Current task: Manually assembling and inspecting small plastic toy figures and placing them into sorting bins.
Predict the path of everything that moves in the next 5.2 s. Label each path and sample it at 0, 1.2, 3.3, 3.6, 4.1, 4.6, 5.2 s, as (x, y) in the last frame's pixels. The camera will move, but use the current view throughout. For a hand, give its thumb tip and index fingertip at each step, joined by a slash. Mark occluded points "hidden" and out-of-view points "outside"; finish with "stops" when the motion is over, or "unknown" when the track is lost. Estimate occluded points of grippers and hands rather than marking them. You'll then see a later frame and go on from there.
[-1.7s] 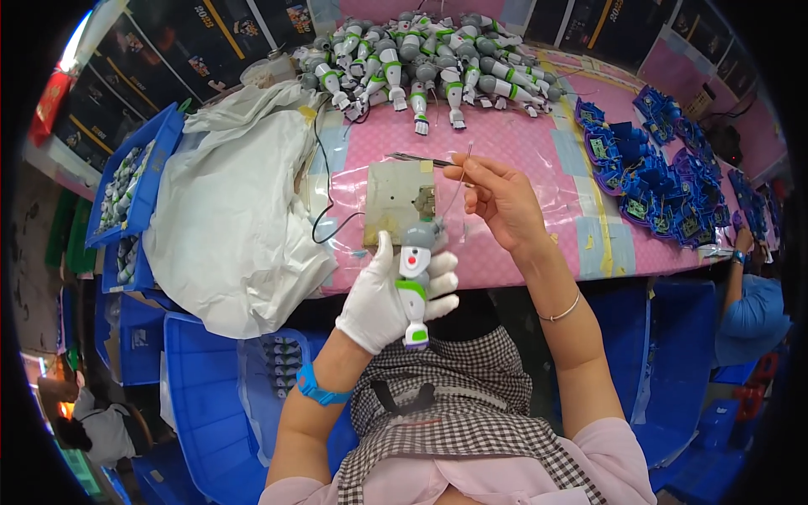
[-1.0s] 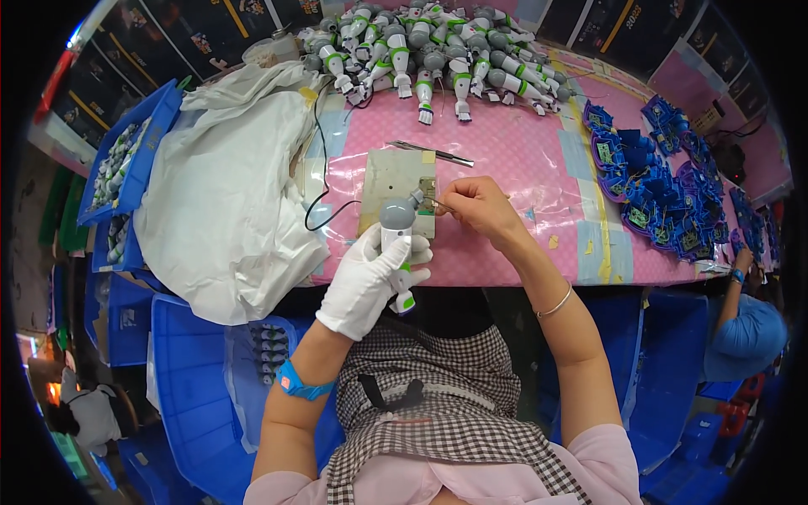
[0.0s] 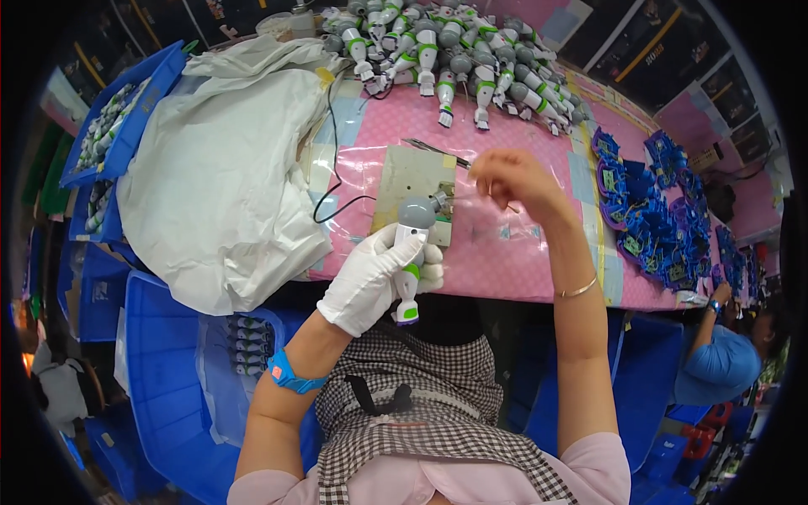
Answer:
white, green and grey toy arm: (410, 256) (253, 380) hidden hidden hidden hidden hidden
white, green and grey toy arm: (446, 93) (490, 139) (393, 214) (394, 215) (400, 214) stops
thin wooden swab stick: (510, 207) (510, 207) (394, 243) (383, 250) (395, 238) (391, 253) (403, 247)
left hand: (416, 232)/(427, 239) (249, 372)/(252, 376) (394, 266)/(378, 224) (393, 262)/(376, 225) (397, 257)/(378, 223) (392, 258)/(379, 226) (391, 263)/(380, 226)
right hand: (473, 169)/(473, 177) (528, 173)/(522, 154) (404, 255)/(402, 244) (397, 265)/(396, 254) (412, 251)/(410, 241) (409, 267)/(406, 258) (415, 260)/(415, 251)

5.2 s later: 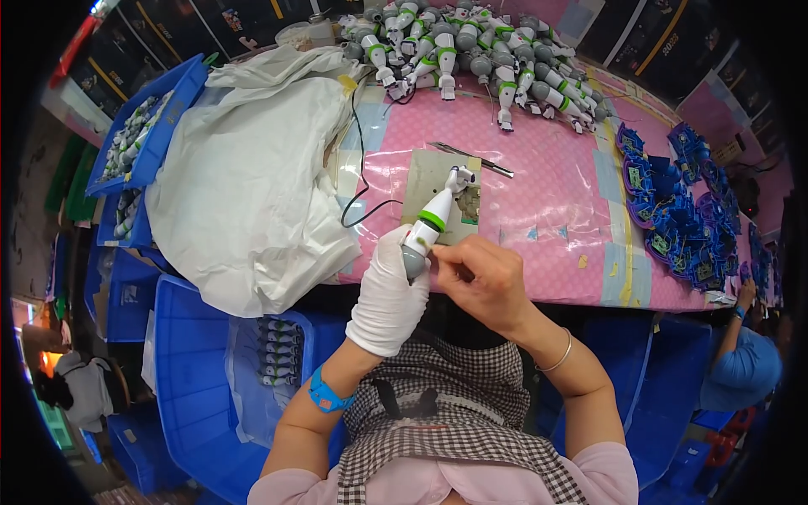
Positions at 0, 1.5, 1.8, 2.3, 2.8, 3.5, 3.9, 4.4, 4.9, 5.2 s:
white, green and grey toy arm: (432, 221) (450, 230) (451, 230) (453, 229) (456, 229) (444, 227) (448, 227) (445, 225) (424, 224) (433, 229)
thin wooden swab stick: (432, 250) (468, 225) (459, 242) (467, 231) (471, 238) (453, 242) (461, 247) (452, 240) (542, 205) (546, 208)
left hand: (420, 266)/(407, 230) (406, 273)/(423, 226) (405, 274)/(424, 225) (421, 266)/(433, 217) (410, 259)/(438, 222) (409, 264)/(426, 215) (408, 264)/(427, 215) (408, 262)/(427, 214) (405, 245)/(409, 225) (391, 214)/(405, 250)
right hand: (442, 261)/(442, 253) (476, 242)/(473, 233) (476, 248)/(476, 238) (477, 246)/(478, 239) (481, 241)/(481, 239) (463, 254)/(464, 246) (469, 258)/(469, 252) (464, 250)/(464, 244) (550, 213)/(548, 205) (533, 210)/(521, 200)

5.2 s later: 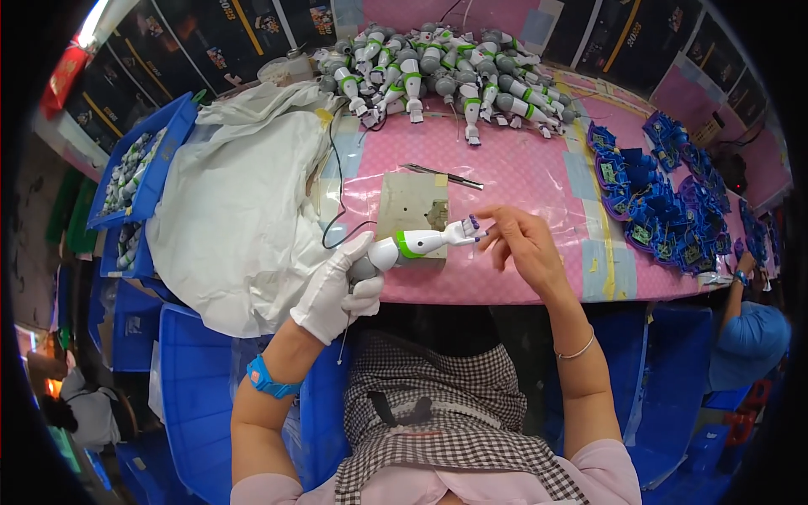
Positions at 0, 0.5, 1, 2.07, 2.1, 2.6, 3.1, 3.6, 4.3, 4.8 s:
white, green and grey toy arm: (404, 245) (437, 284) (449, 296) (452, 299) (452, 298) (440, 288) (430, 256) (406, 286) (423, 334) (414, 292)
thin wooden swab stick: (514, 214) (517, 219) hidden (469, 293) (467, 292) (502, 208) (502, 217) stops
left hand: (365, 235)/(380, 266) (416, 284)/(416, 308) (430, 305)/(449, 328) (435, 306)/(451, 329) (435, 306)/(451, 329) (432, 310)/(428, 312) (408, 259)/(405, 224) (367, 229)/(427, 238) (404, 275)/(453, 300) (422, 269)/(431, 266)
right hand: (499, 218)/(490, 210) (522, 242)/(481, 253) (501, 274)/(497, 262) (480, 299)/(476, 293) (481, 298)/(476, 292) (504, 205)/(504, 201) (514, 314)/(467, 285) (436, 366)/(422, 313) (478, 219)/(466, 221) (455, 222)/(453, 236)

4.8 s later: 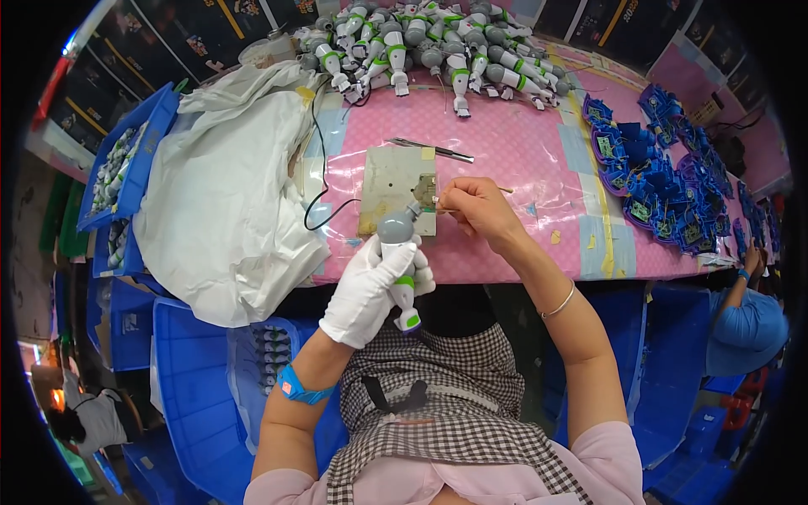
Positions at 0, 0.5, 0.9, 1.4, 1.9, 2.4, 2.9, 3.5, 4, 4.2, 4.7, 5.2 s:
white, green and grey toy arm: (401, 271) (399, 255) (398, 255) (373, 232) (385, 220) (385, 220) (387, 222) (390, 221) (392, 222) (390, 224) (387, 224) (402, 230)
thin wooden swab stick: (504, 189) (504, 189) (479, 194) (450, 199) (389, 226) (385, 225) (394, 231) (395, 217) (400, 213) (391, 232) (498, 184) (506, 181)
left hand: (409, 246)/(419, 244) (396, 224)/(414, 226) (394, 226)/(415, 225) (338, 219)/(359, 200) (375, 216)/(384, 194) (371, 219)/(379, 200) (358, 223)/(370, 200) (363, 220)/(375, 201) (366, 223)/(375, 204) (370, 224)/(377, 204) (358, 211)/(367, 197) (443, 228)/(406, 209)
right hand: (444, 196)/(441, 210) (441, 192)/(443, 212) (443, 192)/(444, 206) (468, 205)/(469, 201) (406, 241)/(407, 233) (399, 235)/(404, 236) (405, 243)/(411, 244) (407, 231)/(411, 224) (408, 227)/(412, 223) (403, 235)/(405, 232) (511, 180)/(514, 166) (447, 265)/(453, 246)

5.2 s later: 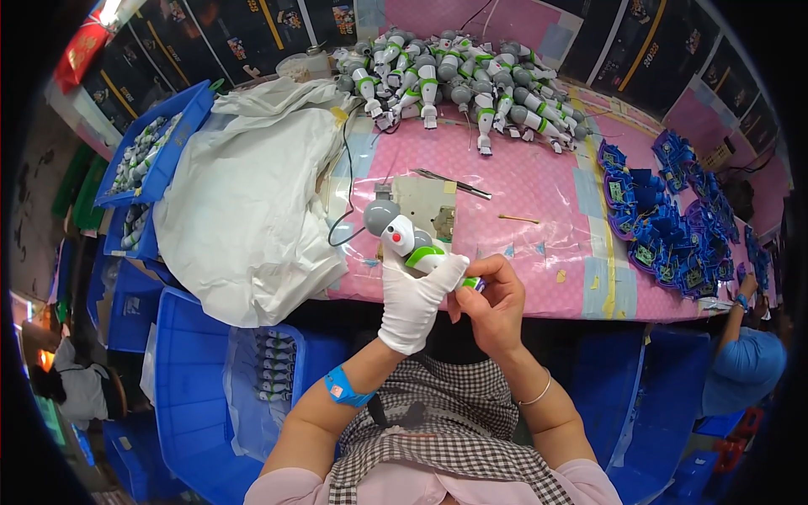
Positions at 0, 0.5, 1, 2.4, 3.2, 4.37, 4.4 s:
white, green and grey toy arm: (419, 255) (430, 242) (422, 252) (418, 320) (408, 277) (418, 277) (418, 277)
left hand: (457, 257)/(424, 235) (357, 219)/(385, 247) (427, 232)/(417, 222) (432, 303)/(434, 306) (407, 242)/(425, 255) (418, 245)/(436, 259) (419, 244)/(437, 259)
right hand: (457, 292)/(465, 274) (463, 286)/(468, 273) (456, 291)/(461, 279) (471, 232)/(464, 238) (460, 225)/(465, 238) (465, 219)/(469, 232) (466, 219)/(470, 232)

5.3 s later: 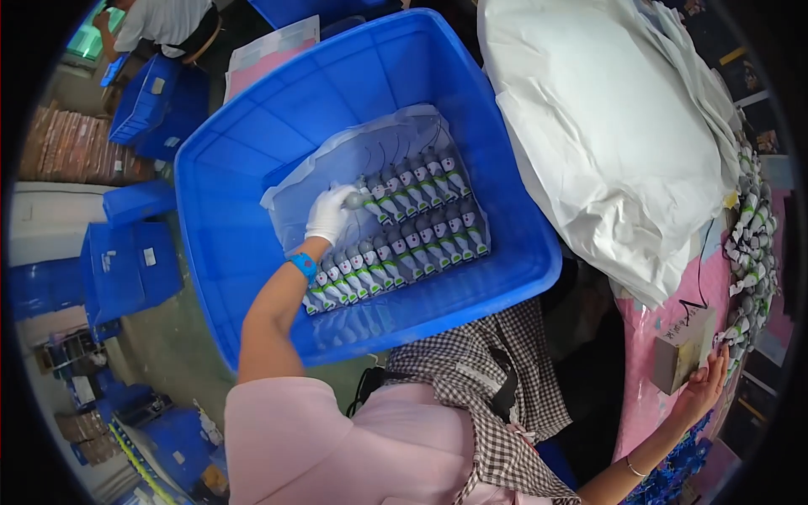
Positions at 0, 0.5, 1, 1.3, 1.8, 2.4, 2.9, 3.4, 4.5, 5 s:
white, green and grey toy arm: hidden hidden (725, 350) (716, 356) (693, 371) (625, 393) (654, 380) (658, 377) (429, 144) (291, 244)
left hand: (350, 203)/(352, 192) (366, 209)/(367, 193) (436, 119)/(426, 102) (712, 279)/(719, 261) (719, 344)/(715, 350) (665, 371)/(648, 385) (673, 386)/(665, 372) (684, 371)/(672, 372) (446, 167)/(427, 147) (300, 231)/(288, 232)
right hand: (719, 362)/(725, 346) (698, 396)/(698, 388) (717, 353)/(720, 368) (709, 365)/(710, 363) (647, 415)/(673, 402) (693, 404)/(695, 385) (678, 370)/(670, 369) (680, 368)/(669, 374) (734, 334)/(740, 316) (760, 364)/(764, 359)

